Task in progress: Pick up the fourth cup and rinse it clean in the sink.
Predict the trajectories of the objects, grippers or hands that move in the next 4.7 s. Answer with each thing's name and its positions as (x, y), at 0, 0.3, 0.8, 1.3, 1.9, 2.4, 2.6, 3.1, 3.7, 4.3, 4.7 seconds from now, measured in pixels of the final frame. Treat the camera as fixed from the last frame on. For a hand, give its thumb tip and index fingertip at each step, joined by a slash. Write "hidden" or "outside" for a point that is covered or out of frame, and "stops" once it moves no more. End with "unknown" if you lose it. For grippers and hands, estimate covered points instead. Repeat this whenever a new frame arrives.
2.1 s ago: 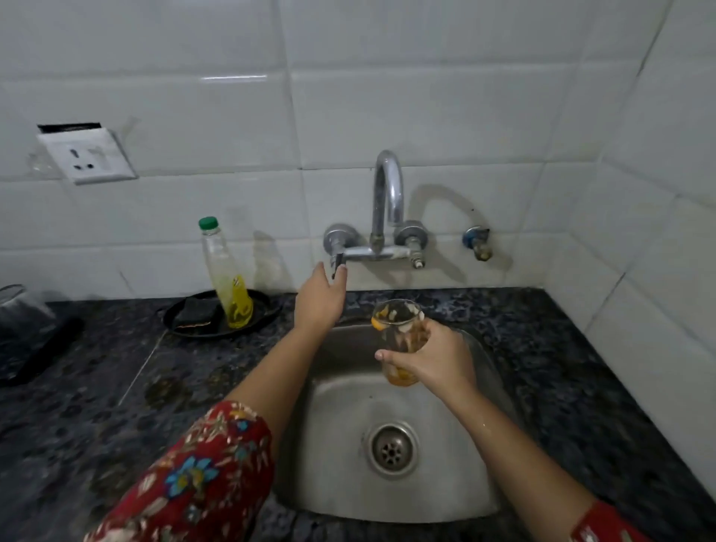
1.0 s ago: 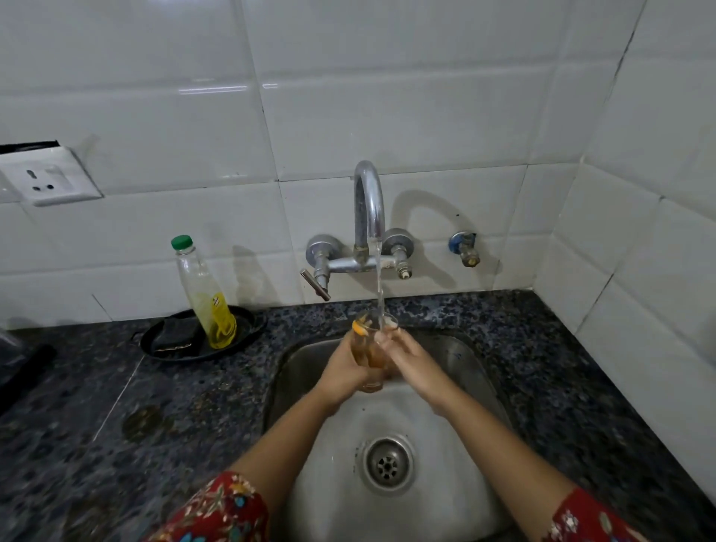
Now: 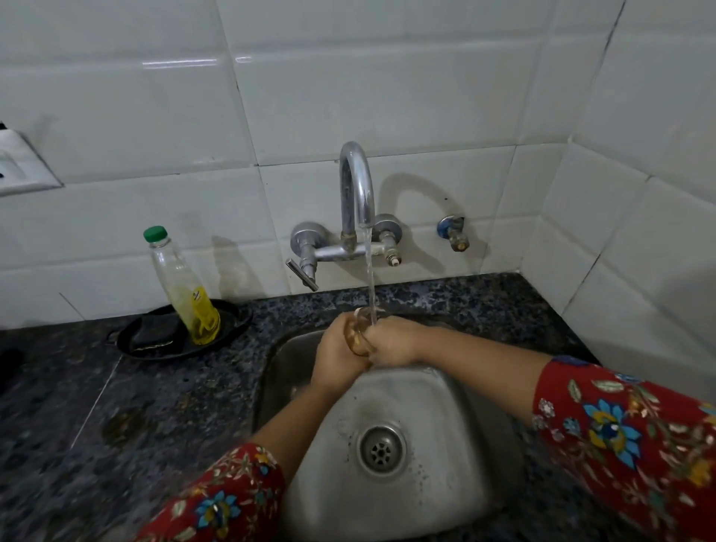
clear drinking glass: (360, 334) (366, 343) (366, 349) (367, 354) (337, 378) (365, 359) (359, 344) (367, 350) (355, 361) (346, 390) (340, 391)
left hand: (383, 343)/(372, 319) (391, 353)/(381, 333) (389, 363)/(389, 335) (385, 364)/(377, 339) (317, 366)/(335, 343) (369, 389)/(371, 354) (375, 360)/(368, 332) (377, 368)/(377, 340) (365, 389)/(373, 350) (332, 417)/(342, 366) (346, 423)/(348, 386)
right hand: (373, 354)/(376, 351) (382, 366)/(370, 356) (394, 349)/(389, 354) (373, 378)/(363, 365) (368, 403)/(368, 388) (394, 360)/(379, 364) (368, 367)/(361, 363) (378, 372)/(370, 379) (383, 369)/(372, 373) (363, 410)/(352, 395) (377, 383)/(360, 387)

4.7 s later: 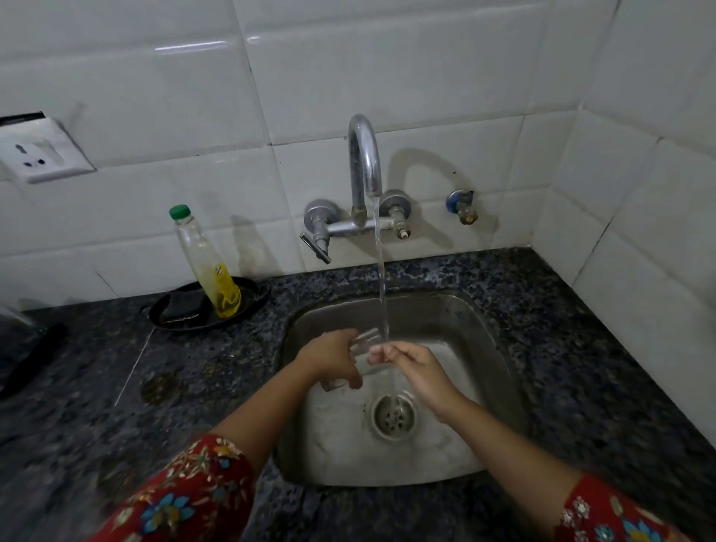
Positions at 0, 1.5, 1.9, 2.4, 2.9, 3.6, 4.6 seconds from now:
clear drinking glass: (352, 358) (381, 307) (376, 309) (367, 345) (367, 308) (373, 291) (386, 318)
left hand: (359, 385)/(360, 353) (393, 323)/(381, 298) (393, 331)/(381, 303) (386, 310)/(392, 321) (354, 280)/(391, 287) (398, 286)/(387, 285) (396, 283)/(401, 284)
right hand: (387, 348)/(371, 352) (377, 271)/(377, 301) (370, 273)/(373, 304) (377, 285)/(364, 298) (379, 324)/(368, 283) (375, 338)/(372, 319) (369, 340)/(365, 334)

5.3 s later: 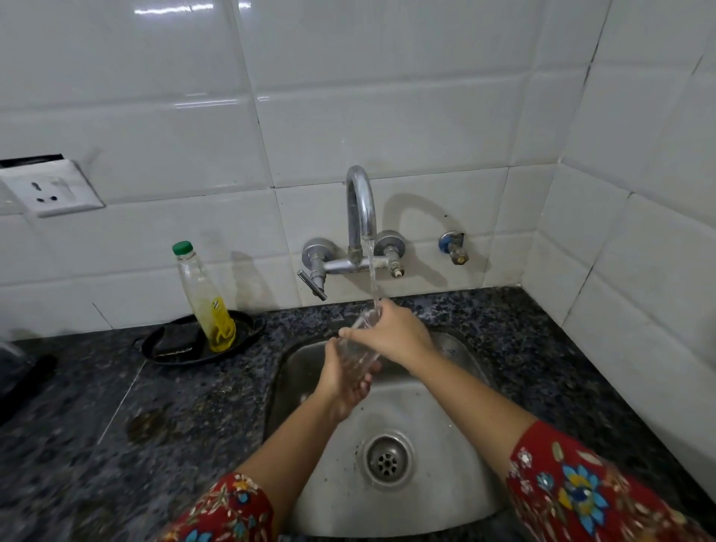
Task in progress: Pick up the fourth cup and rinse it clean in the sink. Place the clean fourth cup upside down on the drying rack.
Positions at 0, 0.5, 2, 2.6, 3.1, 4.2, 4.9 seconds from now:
clear drinking glass: (359, 345) (384, 360) (386, 370) (406, 354) (412, 360) outside outside
left hand: (334, 336)/(375, 349) (397, 329)/(380, 335) (342, 297)/(320, 261) (369, 351)/(370, 330) (383, 389)/(380, 370) outside outside
right hand: (339, 331)/(371, 316) (375, 397)/(387, 360) (375, 390)/(387, 361) (396, 367)/(424, 325) (394, 377)/(414, 325) outside/(1, 384) outside

